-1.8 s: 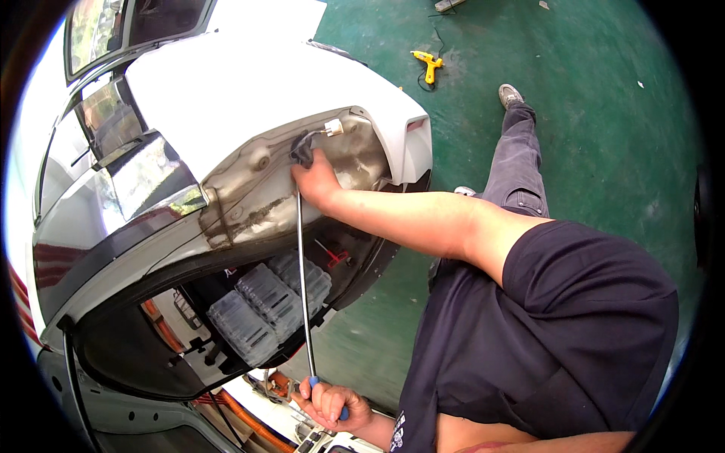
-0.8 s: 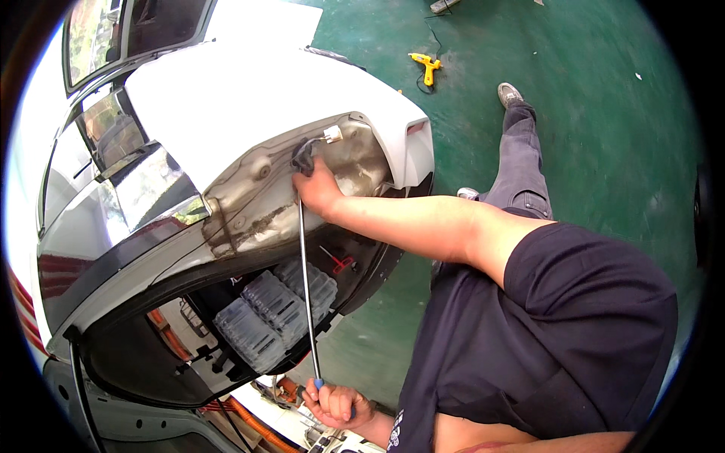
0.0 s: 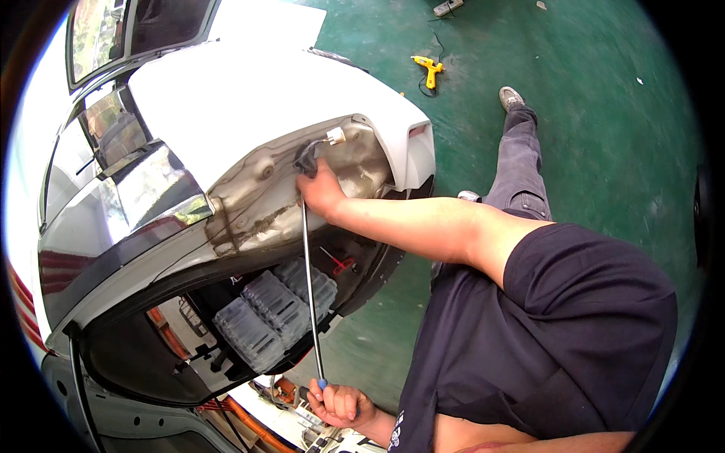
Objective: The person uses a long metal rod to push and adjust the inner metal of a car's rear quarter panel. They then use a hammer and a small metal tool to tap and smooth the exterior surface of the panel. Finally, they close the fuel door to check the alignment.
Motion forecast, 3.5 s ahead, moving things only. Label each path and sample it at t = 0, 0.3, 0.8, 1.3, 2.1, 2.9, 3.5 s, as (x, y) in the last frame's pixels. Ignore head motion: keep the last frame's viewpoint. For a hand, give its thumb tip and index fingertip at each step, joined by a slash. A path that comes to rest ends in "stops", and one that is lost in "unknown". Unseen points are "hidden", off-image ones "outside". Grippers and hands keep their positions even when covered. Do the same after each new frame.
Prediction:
long metal rod with blue handle: (312, 300) (312, 303) (306, 300) (302, 300) (295, 300) (294, 299) (296, 293)
left hand: (304, 394)/(317, 399) (305, 402)/(315, 403) (299, 398)/(311, 402) (285, 406)/(299, 404) (277, 399)/(291, 401) (270, 393)/(288, 400) (268, 389)/(287, 394)
right hand: (298, 177)/(304, 169) (298, 177)/(304, 168) (295, 174)/(301, 168) (296, 170)/(299, 171) (295, 168)/(302, 165) (297, 162)/(303, 160) (300, 157)/(304, 157)

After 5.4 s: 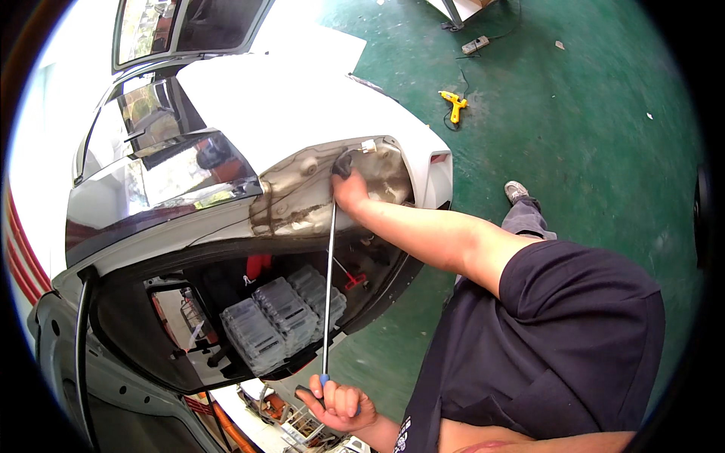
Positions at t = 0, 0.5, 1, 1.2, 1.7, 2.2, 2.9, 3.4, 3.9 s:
long metal rod with blue handle: (328, 294) (334, 296) (338, 295) stops
left hand: (297, 391)/(317, 395) (306, 394)/(324, 395) (314, 390)/(330, 394) (318, 386)/(334, 390) (324, 385)/(339, 388) stops

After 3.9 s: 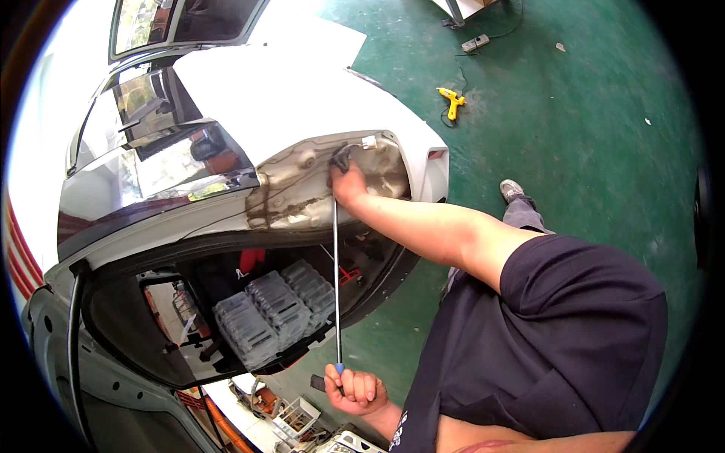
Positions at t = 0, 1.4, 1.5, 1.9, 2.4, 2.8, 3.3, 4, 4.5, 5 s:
long metal rod with blue handle: (336, 289) (339, 291) (341, 293) (338, 292) (337, 291) (333, 290) (321, 290) (307, 289) (316, 293) (322, 295)
left hand: (320, 378)/(334, 383) (325, 385)/(340, 390) (326, 387)/(341, 391) (324, 383)/(339, 390) (323, 382)/(338, 388) (313, 385)/(330, 391) (293, 387)/(312, 390) (268, 395)/(288, 397) (280, 399)/(303, 399) (295, 395)/(316, 398)

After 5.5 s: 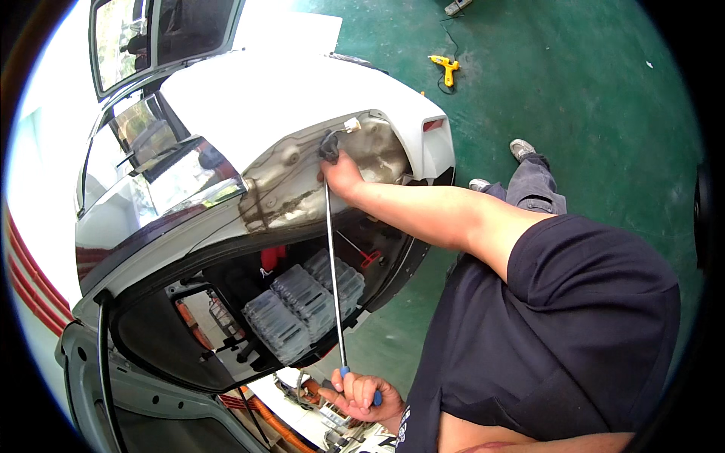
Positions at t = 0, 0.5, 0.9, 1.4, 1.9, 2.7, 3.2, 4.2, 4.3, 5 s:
long metal rod with blue handle: (334, 283) (344, 277) (345, 274) (347, 276) stops
left hand: (320, 389)/(338, 389) (337, 371)/(353, 375) (337, 372)/(354, 372) (342, 368)/(358, 371) (343, 363)/(361, 367) (349, 361)/(364, 366) (353, 364)/(372, 367) (355, 362)/(373, 366) (357, 361)/(373, 365) (352, 365)/(370, 369)

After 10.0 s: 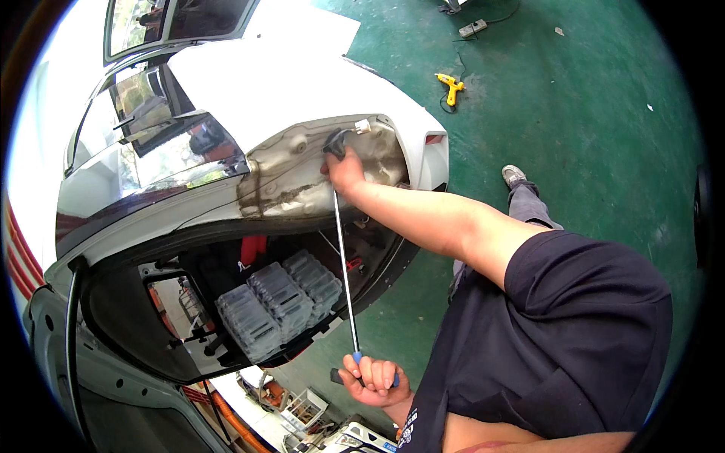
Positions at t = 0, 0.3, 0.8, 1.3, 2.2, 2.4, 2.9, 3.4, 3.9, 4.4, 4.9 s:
left hand: (336, 370)/(354, 376) (340, 368)/(353, 374) (339, 369)/(356, 375) (341, 368)/(356, 374) (345, 379)/(367, 381) (348, 374)/(367, 378) (344, 379)/(363, 382) (342, 380)/(361, 384) stops

